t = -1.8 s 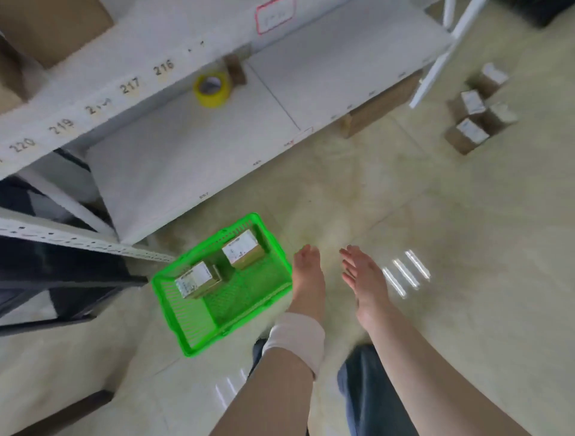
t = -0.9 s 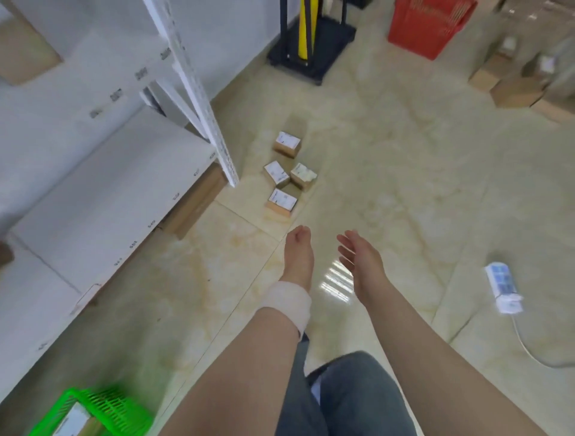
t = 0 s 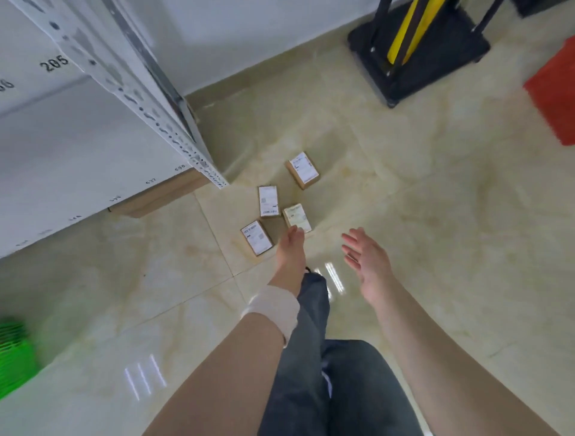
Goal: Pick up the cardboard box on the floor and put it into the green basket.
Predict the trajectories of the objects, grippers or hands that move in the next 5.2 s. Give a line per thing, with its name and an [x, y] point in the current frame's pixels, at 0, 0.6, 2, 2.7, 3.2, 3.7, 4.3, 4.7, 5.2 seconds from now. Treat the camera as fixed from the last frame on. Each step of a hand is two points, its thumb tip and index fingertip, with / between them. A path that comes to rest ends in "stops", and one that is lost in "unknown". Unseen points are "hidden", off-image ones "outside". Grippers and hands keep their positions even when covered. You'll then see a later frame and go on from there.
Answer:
cardboard box with yellowed torn label: [297, 218] [297, 218] [236, 277] outside outside outside outside outside outside
left hand: [300, 229]/[296, 226] [290, 209]/[288, 211] [207, 299]/[207, 287] outside outside outside outside outside outside
right hand: [356, 229]/[345, 231] [322, 192]/[324, 196] [235, 260]/[234, 258] outside outside outside outside outside outside

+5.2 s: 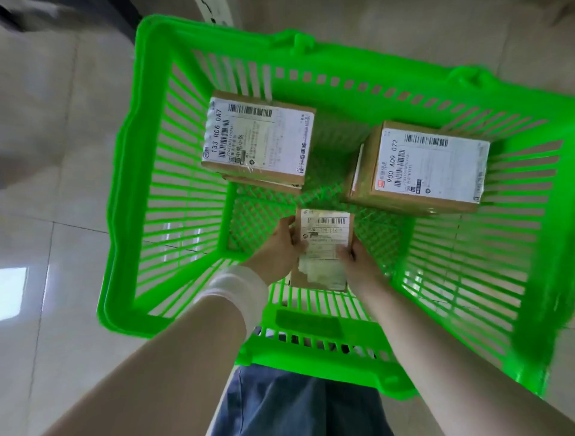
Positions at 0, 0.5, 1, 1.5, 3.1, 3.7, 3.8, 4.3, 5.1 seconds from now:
cardboard box with yellowed torn label: [323, 248] [326, 242] [350, 256] [374, 265] [376, 270] stops
left hand: [304, 244]/[293, 221] [313, 224]/[306, 203] [325, 255]/[312, 239] [350, 257]/[337, 257] unknown
right hand: [336, 245]/[333, 232] [344, 248]/[346, 244] [384, 247]/[396, 230] [415, 264]/[404, 250] unknown

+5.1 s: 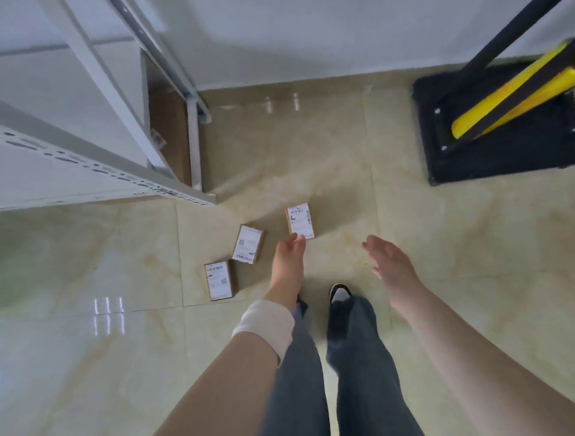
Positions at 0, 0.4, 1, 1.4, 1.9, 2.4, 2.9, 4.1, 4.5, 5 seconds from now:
cardboard box with white barcode label: [300, 221] [301, 223] [302, 218] [229, 325] outside outside outside outside outside outside
left hand: [302, 241]/[300, 240] [291, 213]/[282, 214] [283, 208]/[276, 202] [177, 357]/[160, 317] outside outside outside outside outside outside
right hand: [367, 236]/[365, 236] [307, 210]/[309, 214] [304, 202]/[307, 195] [233, 308]/[229, 272] outside outside outside outside outside outside

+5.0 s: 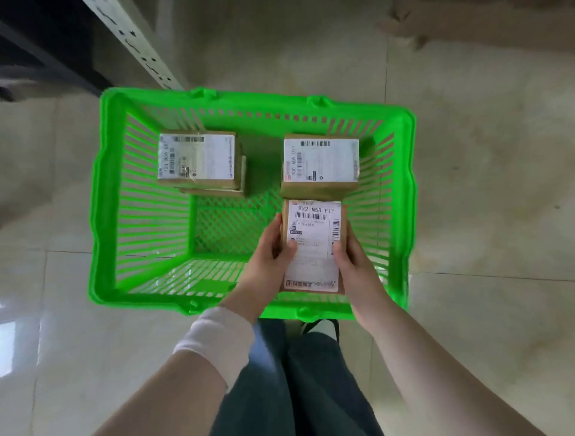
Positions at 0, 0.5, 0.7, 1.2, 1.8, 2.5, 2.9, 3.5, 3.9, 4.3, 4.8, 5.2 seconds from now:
cardboard box with white barcode label: [314, 246] [305, 243] [305, 243] [314, 241] [317, 244] [318, 245] [341, 256] stops
left hand: [295, 242]/[285, 214] [292, 232]/[268, 209] [294, 211]/[278, 198] [285, 219]/[282, 215] [289, 250]/[280, 238] [295, 251]/[281, 237] [431, 221]/[388, 196] unknown
right hand: [333, 238]/[342, 216] [320, 237]/[330, 222] [319, 245]/[324, 231] [332, 238]/[338, 224] [336, 227]/[340, 224] [340, 229]/[347, 238] outside/[539, 267] unknown

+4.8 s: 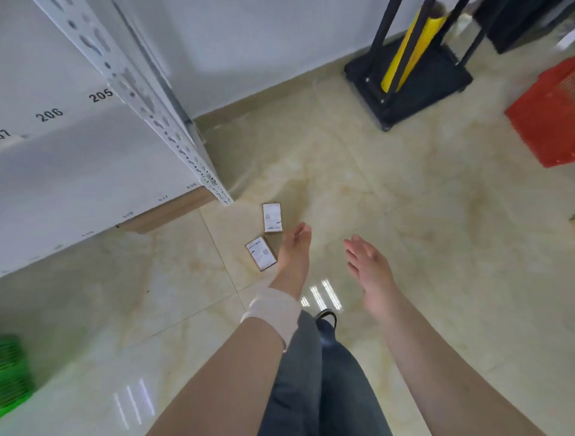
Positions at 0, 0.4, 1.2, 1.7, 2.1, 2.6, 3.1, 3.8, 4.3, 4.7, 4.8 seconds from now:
cardboard box with white QR-code label: [272, 218] [272, 218] [276, 217] [276, 199] [221, 222] outside outside outside outside outside outside
left hand: [310, 226]/[311, 229] [285, 194]/[283, 199] [264, 212]/[264, 215] [260, 198]/[260, 202] [198, 231]/[200, 228] outside outside outside outside outside outside
right hand: [350, 236]/[348, 234] [322, 186]/[323, 191] [276, 211]/[280, 208] [277, 188]/[278, 184] [218, 204]/[217, 201] outside outside outside outside outside outside

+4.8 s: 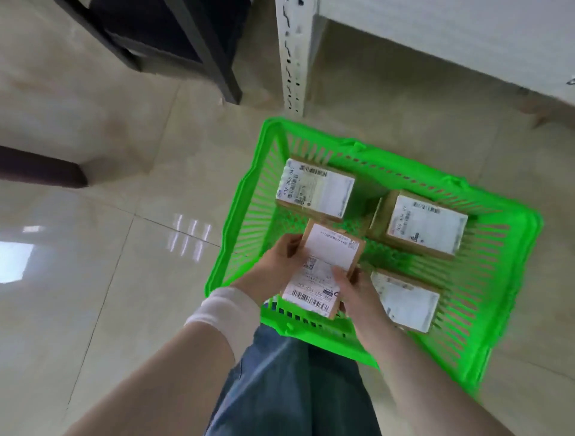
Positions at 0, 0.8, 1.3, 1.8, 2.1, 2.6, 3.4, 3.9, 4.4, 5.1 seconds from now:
cardboard box with white QR-code label: [322, 269] [313, 260] [304, 259] [295, 260] [295, 261] [325, 269] stops
left hand: [306, 250]/[302, 240] [303, 222]/[296, 226] [289, 232]/[284, 229] [271, 244]/[265, 241] [271, 249]/[265, 250] [315, 260]/[306, 262] unknown
right hand: [332, 266]/[327, 267] [318, 252]/[323, 248] [307, 257]/[322, 243] [316, 258]/[333, 243] [312, 255]/[329, 245] [353, 282]/[373, 274] unknown

